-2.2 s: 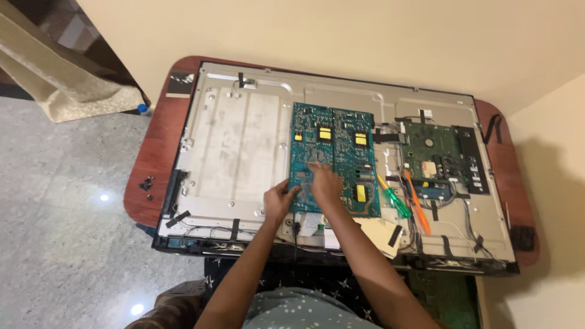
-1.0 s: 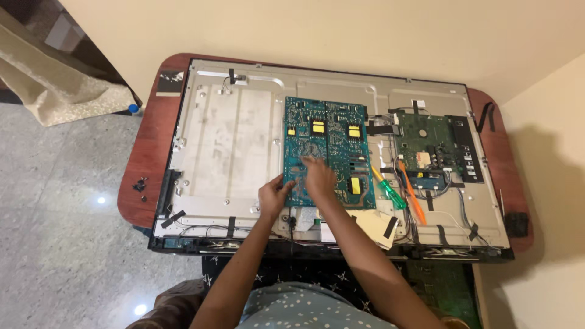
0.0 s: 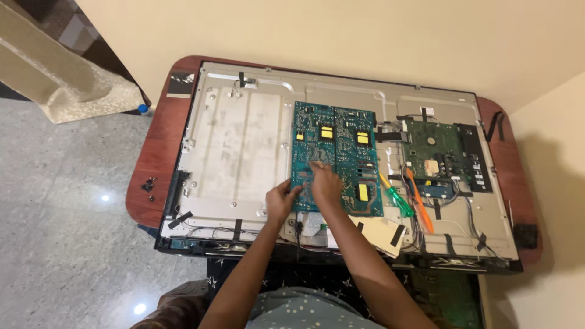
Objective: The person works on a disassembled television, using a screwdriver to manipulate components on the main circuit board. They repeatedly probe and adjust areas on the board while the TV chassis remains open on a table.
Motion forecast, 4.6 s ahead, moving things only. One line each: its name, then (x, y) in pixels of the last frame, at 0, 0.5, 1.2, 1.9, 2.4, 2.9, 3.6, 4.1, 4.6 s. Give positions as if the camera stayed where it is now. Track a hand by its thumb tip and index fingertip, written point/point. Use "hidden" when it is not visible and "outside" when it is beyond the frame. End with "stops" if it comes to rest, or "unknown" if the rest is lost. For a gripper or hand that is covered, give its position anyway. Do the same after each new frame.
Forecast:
thin metal scraper tool with red-black grip: (318, 165) (316, 163) (318, 168) (313, 165) (313, 160) (317, 165) (349, 166) (338, 165) (335, 168)
right hand: (311, 171)/(307, 158) (315, 169)/(310, 160) (312, 171)/(308, 163) (311, 167)/(306, 158) (309, 169)/(308, 161) (313, 174)/(308, 163) (347, 172)/(347, 163) (340, 170)/(331, 164) (337, 171)/(335, 170)

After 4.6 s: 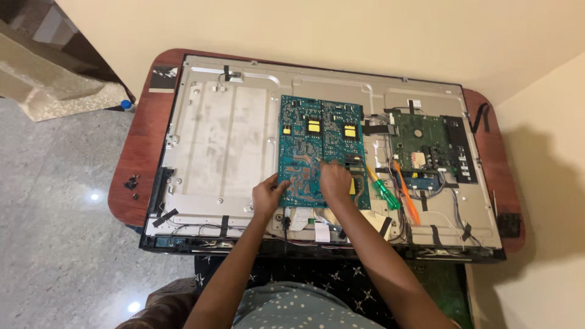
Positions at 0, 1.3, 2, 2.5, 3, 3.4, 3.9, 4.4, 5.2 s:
thin metal scraper tool with red-black grip: (323, 163) (336, 167) (342, 162) (328, 168) (322, 163) (318, 165) stops
right hand: (325, 166)/(323, 165) (333, 173)/(326, 163) (344, 155)/(336, 158) (318, 166)/(314, 162) (310, 159)/(307, 159) stops

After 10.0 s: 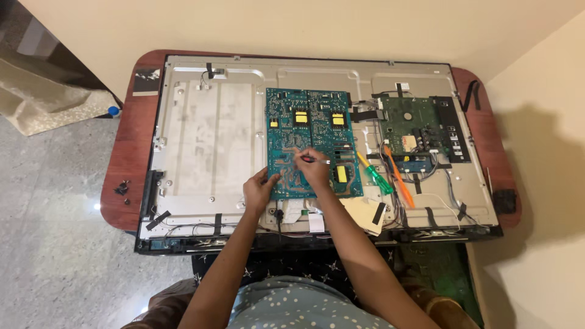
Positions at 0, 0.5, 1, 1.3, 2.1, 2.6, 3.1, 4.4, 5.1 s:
thin metal scraper tool with red-black grip: (309, 159) (306, 158) (308, 160) (308, 160) (302, 159) (305, 158) (303, 159) (294, 161) (287, 169)
right hand: (294, 156)/(296, 157) (293, 157)/(295, 156) (291, 159)/(293, 158) (291, 159)/(294, 158) (291, 159)/(292, 157) (291, 159)/(292, 157) (292, 157)/(295, 155) (285, 158)/(286, 156) (276, 170)/(275, 167)

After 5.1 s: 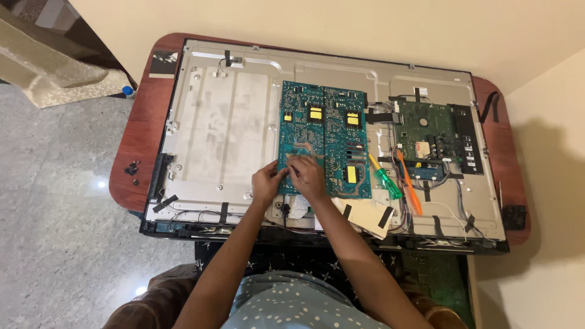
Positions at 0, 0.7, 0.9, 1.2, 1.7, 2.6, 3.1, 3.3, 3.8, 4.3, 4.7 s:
thin metal scraper tool with red-black grip: (300, 164) (320, 157) (322, 154) (341, 153) (339, 155) (336, 163) stops
right hand: (289, 165)/(288, 162) (304, 152)/(304, 150) (314, 147)/(312, 145) (328, 149)/(328, 146) (328, 157)/(328, 151) (322, 164)/(324, 162) (319, 166)/(323, 164) (322, 164)/(323, 162) stops

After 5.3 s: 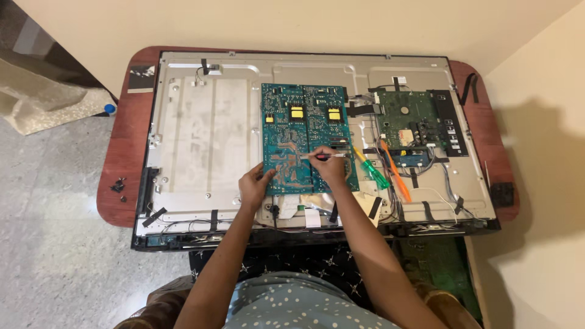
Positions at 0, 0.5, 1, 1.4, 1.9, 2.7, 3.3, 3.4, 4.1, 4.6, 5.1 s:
thin metal scraper tool with red-black grip: (322, 156) (323, 157) (324, 157) (326, 155) (325, 156) (324, 157) (325, 157) (323, 155) (325, 155) (325, 155) (324, 136)
right hand: (309, 157)/(312, 157) (310, 158)/(313, 157) (309, 159)/(311, 158) (313, 156)/(313, 154) (312, 158)/(313, 158) (310, 159)/(312, 158) (310, 159)/(312, 158) (312, 157)/(314, 156) (310, 157)/(312, 156) (311, 158)/(313, 157) (310, 137)/(310, 136)

